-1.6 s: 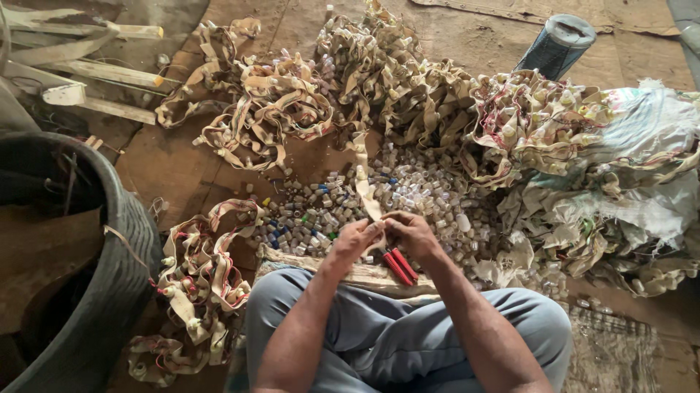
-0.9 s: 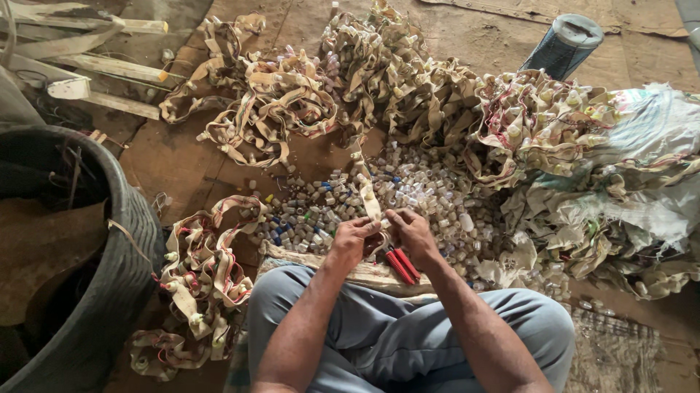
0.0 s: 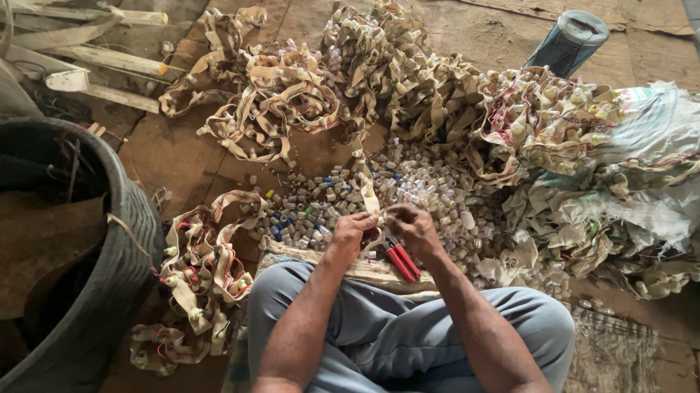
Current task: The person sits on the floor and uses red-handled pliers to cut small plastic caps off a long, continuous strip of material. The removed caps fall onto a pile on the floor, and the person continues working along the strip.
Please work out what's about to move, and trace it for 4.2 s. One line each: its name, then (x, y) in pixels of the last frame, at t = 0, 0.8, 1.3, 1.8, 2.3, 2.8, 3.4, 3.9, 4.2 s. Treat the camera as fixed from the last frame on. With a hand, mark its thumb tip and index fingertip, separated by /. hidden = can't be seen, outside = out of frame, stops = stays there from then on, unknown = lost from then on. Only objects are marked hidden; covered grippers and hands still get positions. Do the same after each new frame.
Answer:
red-handled pliers: (398, 255) (398, 255) (391, 253) (387, 230) (379, 232) (373, 233) (381, 239) (381, 238) (373, 232)
long beige strip with plastic caps: (372, 203) (370, 203) (352, 199) (335, 193) (327, 191) (332, 194) (341, 198) (342, 198) (336, 193)
left hand: (375, 216)/(378, 216) (379, 220)/(380, 219) (359, 211)/(360, 206) (341, 201)/(342, 198) (335, 198)/(334, 195) (339, 203)/(340, 201) (338, 213)/(343, 211) (340, 213)/(345, 211) (340, 205)/(344, 202)
right hand: (395, 217)/(391, 215) (393, 212)/(393, 227) (387, 252)/(400, 238) (387, 251)/(393, 249) (376, 249)/(385, 250) (373, 255)/(381, 253) (387, 261)/(396, 259) (386, 259)/(393, 251) (371, 246)/(380, 258)

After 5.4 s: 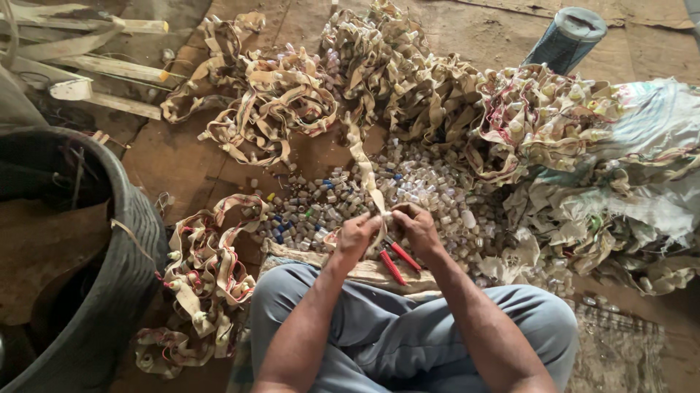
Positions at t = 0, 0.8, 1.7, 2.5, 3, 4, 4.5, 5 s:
red-handled pliers: (395, 255) (395, 255) (395, 255) (395, 255) (376, 244) (367, 235) stops
long beige strip with plastic caps: (376, 199) (371, 202) (369, 203) (358, 200) (334, 192) (321, 189) (329, 188) (328, 188)
left hand: (377, 221)/(374, 213) (377, 216)/(381, 214) (374, 213)/(377, 214) (372, 211)/(369, 208) (348, 201)/(344, 197) (339, 195)/(332, 194) (341, 203)/(336, 197) (342, 203)/(337, 198)
right hand: (395, 211)/(390, 213) (389, 216)/(386, 218) (400, 215)/(403, 199) (396, 215)/(395, 219) (378, 260)/(385, 263) (365, 258)/(369, 260) (370, 259)/(371, 258) (365, 253)/(380, 250)

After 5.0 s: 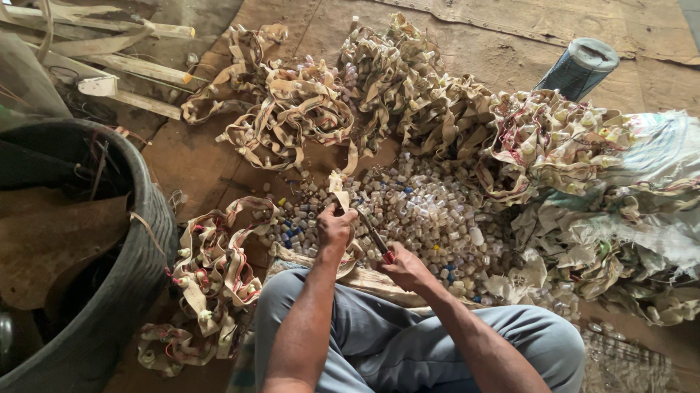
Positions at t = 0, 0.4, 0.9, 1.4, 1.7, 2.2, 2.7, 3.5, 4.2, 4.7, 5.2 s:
red-handled pliers: (380, 242) (380, 242) (393, 253) (401, 264) (401, 264) (401, 264) (401, 264) (401, 264) (395, 255) (391, 251) (382, 248)
long beige strip with plastic caps: (341, 196) (343, 199) (360, 204) (381, 217) (381, 215) (381, 212) (381, 211) (369, 214) (350, 209) (344, 207) (333, 204)
left hand: (354, 212)/(349, 207) (353, 212)/(352, 207) (356, 222)/(367, 214) (373, 242)/(385, 233) (374, 234)/(381, 222) (381, 226)/(385, 226) (382, 224)/(387, 225) (379, 227)/(379, 230) (366, 221)/(360, 224) (361, 217)/(352, 214) (350, 209)/(340, 208)
right hand: (374, 262)/(389, 260) (379, 257)/(384, 268) (397, 271)/(400, 278) (401, 222)/(394, 221) (395, 227)/(389, 224) (392, 229)/(391, 221) (396, 224)/(396, 216) (394, 224)/(390, 231) (393, 265)/(409, 249) (394, 266)/(401, 268) (380, 261)/(387, 272)

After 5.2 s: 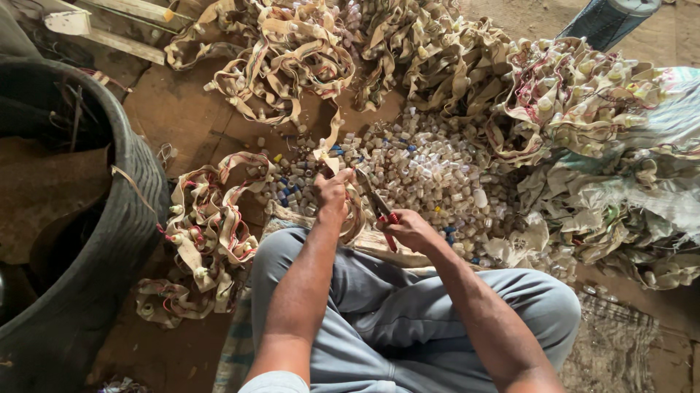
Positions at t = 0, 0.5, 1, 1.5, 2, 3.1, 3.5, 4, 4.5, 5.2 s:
red-handled pliers: (383, 212) (383, 210) (389, 197) (408, 230) (408, 230) (387, 211) (392, 196) (381, 203) (381, 204) (383, 212)
long beige strip with plastic caps: (331, 164) (336, 163) (339, 162) (383, 184) (378, 180) (356, 161) (332, 155) (336, 158) (342, 161) (346, 163)
left hand: (350, 169)/(339, 167) (355, 173)/(344, 166) (354, 174)/(348, 168) (371, 206)/(384, 198) (386, 188)/(391, 192) (360, 171)/(359, 169) (341, 162)/(336, 162) (346, 165)/(341, 166) (347, 168)/(341, 166) (352, 175)/(343, 168)
right hand: (380, 225)/(387, 236) (379, 224)/(384, 228) (383, 209)/(394, 227) (403, 183)/(397, 175) (392, 202)/(387, 192) (392, 231)/(399, 227) (388, 220)/(391, 222) (383, 224)/(380, 223) (382, 225)/(383, 225) (380, 229)/(386, 234)

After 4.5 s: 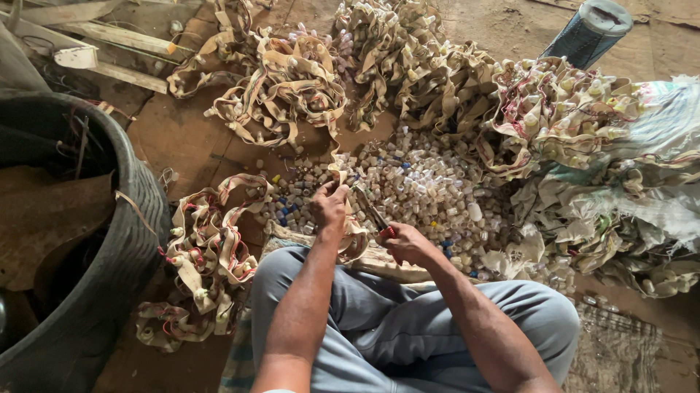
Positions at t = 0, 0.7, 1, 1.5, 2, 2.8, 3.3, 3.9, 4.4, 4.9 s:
red-handled pliers: (378, 219) (380, 227) (381, 227) (391, 208) (401, 242) (401, 242) (401, 242) (401, 242) (401, 242) (397, 231)
long beige strip with plastic caps: (339, 178) (343, 180) (343, 180) (338, 177) (365, 195) (375, 196) (374, 197) (374, 197) (363, 191) (351, 189)
left hand: (344, 185)/(338, 183) (349, 192)/(340, 185) (351, 194)/(342, 186) (349, 192)/(340, 183) (362, 217)/(369, 206) (379, 203)/(384, 211) (378, 201)/(382, 203) (378, 200)/(383, 205) (372, 200)/(371, 200) (373, 202)/(363, 199)
right hand: (380, 240)/(381, 240) (378, 244)/(384, 249) (377, 243)/(385, 245) (382, 223)/(387, 237) (392, 218)/(398, 210) (389, 208)/(387, 206) (389, 207)/(388, 204) (388, 205)/(386, 203) (394, 203)/(390, 211) (396, 238)/(408, 227)

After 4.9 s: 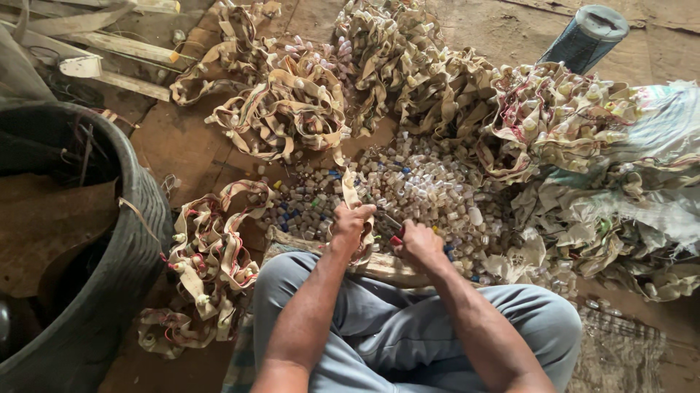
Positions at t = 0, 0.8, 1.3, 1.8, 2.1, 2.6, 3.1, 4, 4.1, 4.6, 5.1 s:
red-handled pliers: (397, 236) (377, 224) (376, 224) (377, 222) (377, 223) (400, 227) (401, 254) stops
long beige strip with plastic caps: (351, 194) (323, 186) (327, 185) (329, 184) (327, 184) (345, 190) (393, 217) (377, 200) (379, 200) (373, 199) (374, 197)
left hand: (373, 207)/(363, 204) (346, 191)/(335, 187) (350, 195)/(341, 189) (350, 195)/(343, 189) (350, 195)/(341, 188) (358, 207)/(355, 199) (383, 249)/(389, 240) (380, 211)/(382, 207) (382, 211)/(385, 207) (376, 208)/(379, 204) (376, 206)/(374, 201)
right hand: (397, 243)/(409, 232) (378, 240)/(387, 250) (376, 239)/(385, 250) (373, 238)/(385, 247) (371, 238)/(385, 238) (390, 235)/(401, 247) (400, 199)/(390, 204) (390, 213)/(387, 218) (390, 214)/(388, 218) (385, 217)/(386, 213) (388, 214)/(390, 211)

